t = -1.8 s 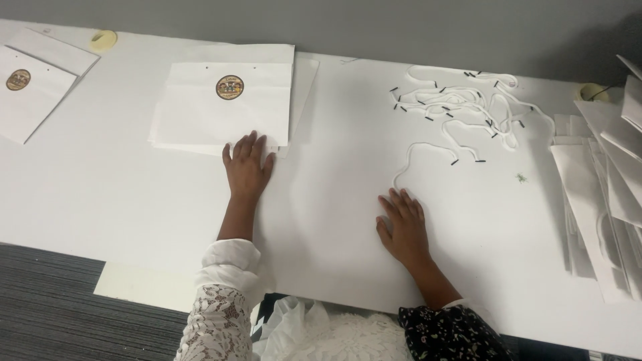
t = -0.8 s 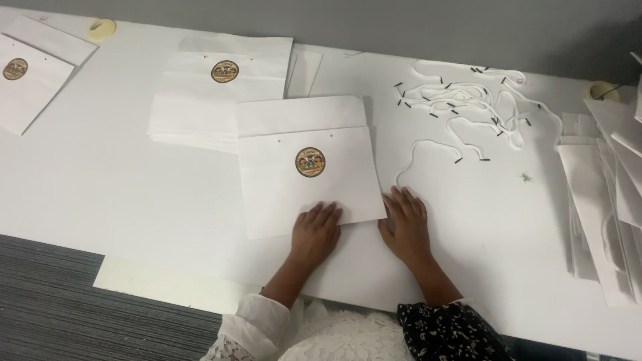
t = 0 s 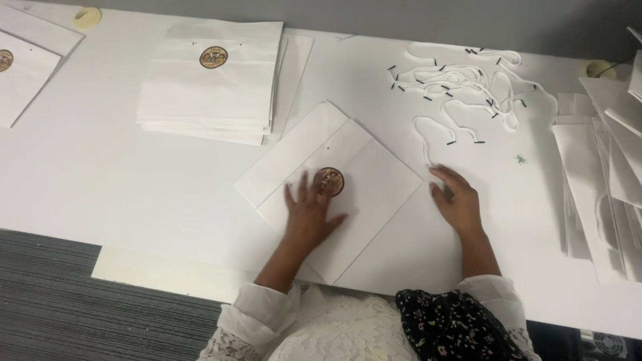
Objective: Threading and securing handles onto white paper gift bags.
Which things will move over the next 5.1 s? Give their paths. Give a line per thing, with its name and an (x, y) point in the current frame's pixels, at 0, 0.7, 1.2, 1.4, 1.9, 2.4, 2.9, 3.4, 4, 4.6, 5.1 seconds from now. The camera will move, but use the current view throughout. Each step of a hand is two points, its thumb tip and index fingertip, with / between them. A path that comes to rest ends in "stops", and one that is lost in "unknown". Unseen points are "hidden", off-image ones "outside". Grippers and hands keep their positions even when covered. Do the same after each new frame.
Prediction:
white paper gift bag with round logo: (330, 191) (341, 186) (347, 192) (348, 190) (354, 203) (355, 201) (355, 201) (355, 201) (355, 200) stops
white cord handle with black tips: (417, 126) (431, 137) (429, 143) (413, 169) (388, 200) (390, 198) (390, 199) (390, 199) (387, 198) (377, 198) (379, 195)
left hand: (345, 217)/(332, 180) (322, 196)/(291, 170) (321, 198)/(302, 176) (323, 198)/(303, 176) (315, 194)/(308, 184) (316, 194)/(311, 181) (315, 201)/(315, 180) (319, 178)/(314, 183) (317, 177)/(320, 178) (313, 175)/(320, 174) (313, 173)/(317, 168)
right hand: (431, 187)/(433, 168) (459, 197)/(448, 183) (449, 190)/(446, 188) (371, 208)/(371, 210) (330, 189)/(330, 187) (324, 189)/(325, 185) (323, 190)/(327, 177) (322, 192)/(326, 176) (322, 196)/(327, 172) (385, 210)/(391, 197) (415, 174)/(425, 162)

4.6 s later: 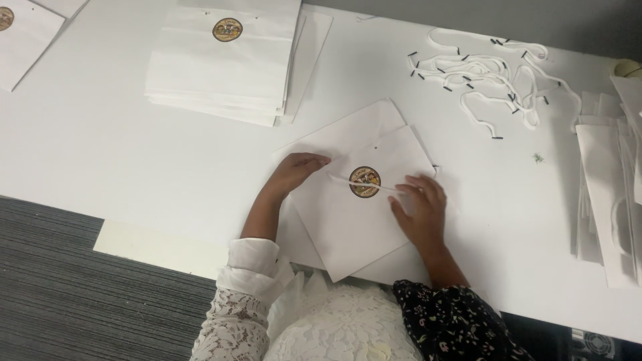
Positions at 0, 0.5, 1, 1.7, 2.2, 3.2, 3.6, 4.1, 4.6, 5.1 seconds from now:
white paper gift bag with round logo: (361, 188) (359, 185) (362, 187) (361, 188) (360, 189) (361, 189) (356, 196) stops
white cord handle with black tips: (386, 189) (389, 187) (394, 182) (391, 188) (389, 189) (386, 194) (387, 201) (387, 204) stops
left hand: (320, 163)/(327, 162) (320, 161)/(324, 155) (369, 172)/(353, 143) (371, 175)/(358, 145) (373, 171)/(362, 140) (363, 157)/(365, 146) (356, 164)/(358, 154) (354, 178)/(362, 163) (360, 177)/(367, 169) (370, 165)/(373, 161)
right hand: (392, 201)/(399, 188) (424, 166)/(435, 154) (431, 167)/(428, 159) (386, 149)/(386, 144) (380, 155)/(381, 149) (378, 158)/(382, 152) (375, 163)/(378, 155) (375, 168)/(378, 152) (382, 169)/(384, 160) (381, 169)/(384, 160)

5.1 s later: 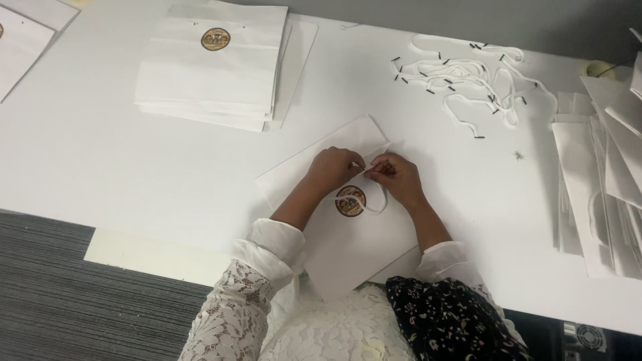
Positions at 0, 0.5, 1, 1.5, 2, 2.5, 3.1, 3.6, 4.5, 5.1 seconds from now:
white paper gift bag with round logo: (346, 206) (346, 205) (345, 204) (354, 205) (355, 206) (378, 162) (342, 189) (348, 204) (361, 178) (366, 174)
left hand: (359, 170)/(362, 166) (348, 159)/(346, 157) (322, 170)/(307, 156) (308, 213)/(296, 190) (315, 218)/(306, 192) (323, 139)/(323, 142) (341, 156)/(320, 133) (370, 180)/(385, 161) (326, 172)/(297, 144) (320, 165)/(309, 151)
right hand: (370, 174)/(373, 165) (367, 174)/(372, 164) (375, 164)/(380, 150) (391, 170)/(407, 141) (394, 183)/(411, 154) (415, 198)/(422, 190) (357, 239)/(354, 209) (372, 180)/(398, 136) (398, 136)/(422, 120) (474, 144)/(485, 138)

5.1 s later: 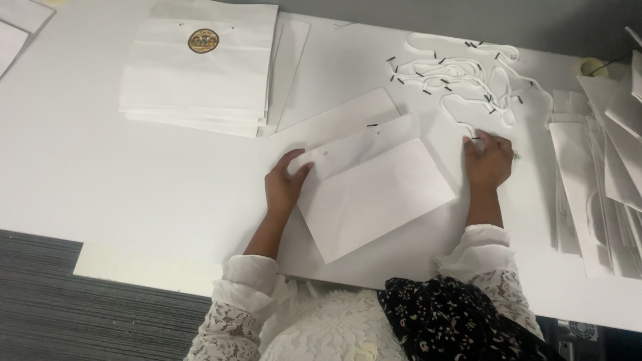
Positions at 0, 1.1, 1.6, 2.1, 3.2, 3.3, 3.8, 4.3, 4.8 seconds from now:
white cord handle with black tips: (442, 99) (389, 174) stops
left hand: (311, 167)/(300, 152) (312, 162)/(301, 148) (313, 165)/(312, 147) (314, 165)/(314, 148) (314, 171)/(315, 152) (320, 175)/(316, 151) (320, 176)/(318, 148) (312, 151)/(317, 148) (317, 163)/(318, 146)
right hand: (466, 141)/(477, 135) (328, 161)/(333, 153) (335, 164)/(330, 156) (339, 163)/(338, 157) (338, 162)/(336, 158) (338, 162)/(336, 158) (336, 164)/(336, 161) (336, 163)/(336, 159) (328, 161)/(329, 155)

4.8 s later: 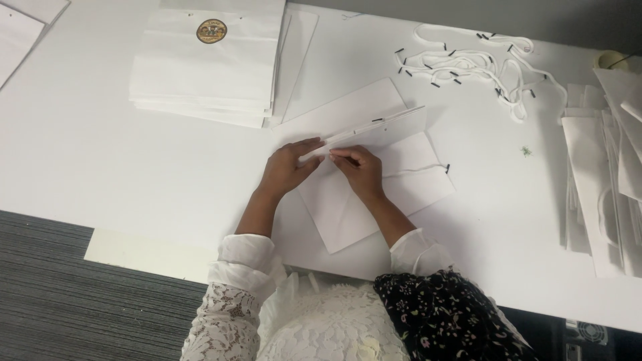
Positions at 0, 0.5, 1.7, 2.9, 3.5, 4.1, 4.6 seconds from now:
white paper gift bag with round logo: (361, 163) (358, 162) (358, 164) (350, 181) stops
white cord handle with black tips: (395, 173) (387, 172) (387, 175) (401, 179) (401, 179) (401, 179) (382, 188)
left hand: (321, 159)/(322, 141) (315, 154)/(322, 143) (329, 158)/(331, 154) (317, 185)/(322, 166) (360, 171)/(362, 140) (357, 166)/(344, 137) (357, 170)/(347, 134)
right hand: (333, 157)/(334, 151) (331, 154)/(337, 135) (338, 163)/(343, 160) (375, 158)/(392, 134) (344, 168)/(359, 135) (417, 172)/(445, 155) (417, 163)/(421, 161)

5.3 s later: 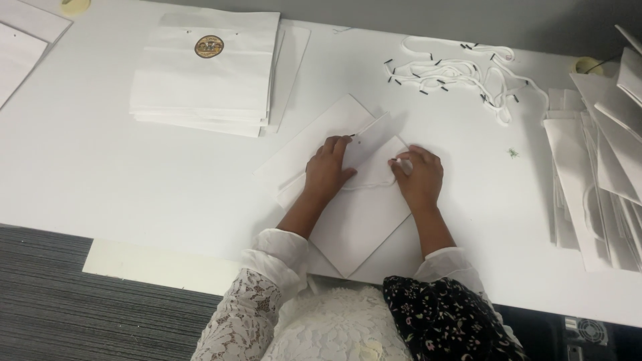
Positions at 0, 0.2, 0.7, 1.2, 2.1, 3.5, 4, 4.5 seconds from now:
white cord handle with black tips: (365, 187) (365, 186) (355, 189) (352, 189) (370, 193) (371, 185) (373, 181) (377, 171)
left hand: (353, 173)/(347, 139) (352, 172)/(347, 143) (354, 158)/(349, 146) (347, 150)/(346, 151) (366, 180)/(362, 164) (366, 186)/(372, 160) (365, 185)/(374, 155) (369, 183)/(373, 164)
right hand: (392, 163)/(399, 160) (389, 162)/(392, 159) (370, 148)/(370, 146) (367, 150)/(369, 154) (384, 169)/(379, 168) (380, 154)/(381, 155) (385, 163)/(387, 154) (388, 177)/(397, 168)

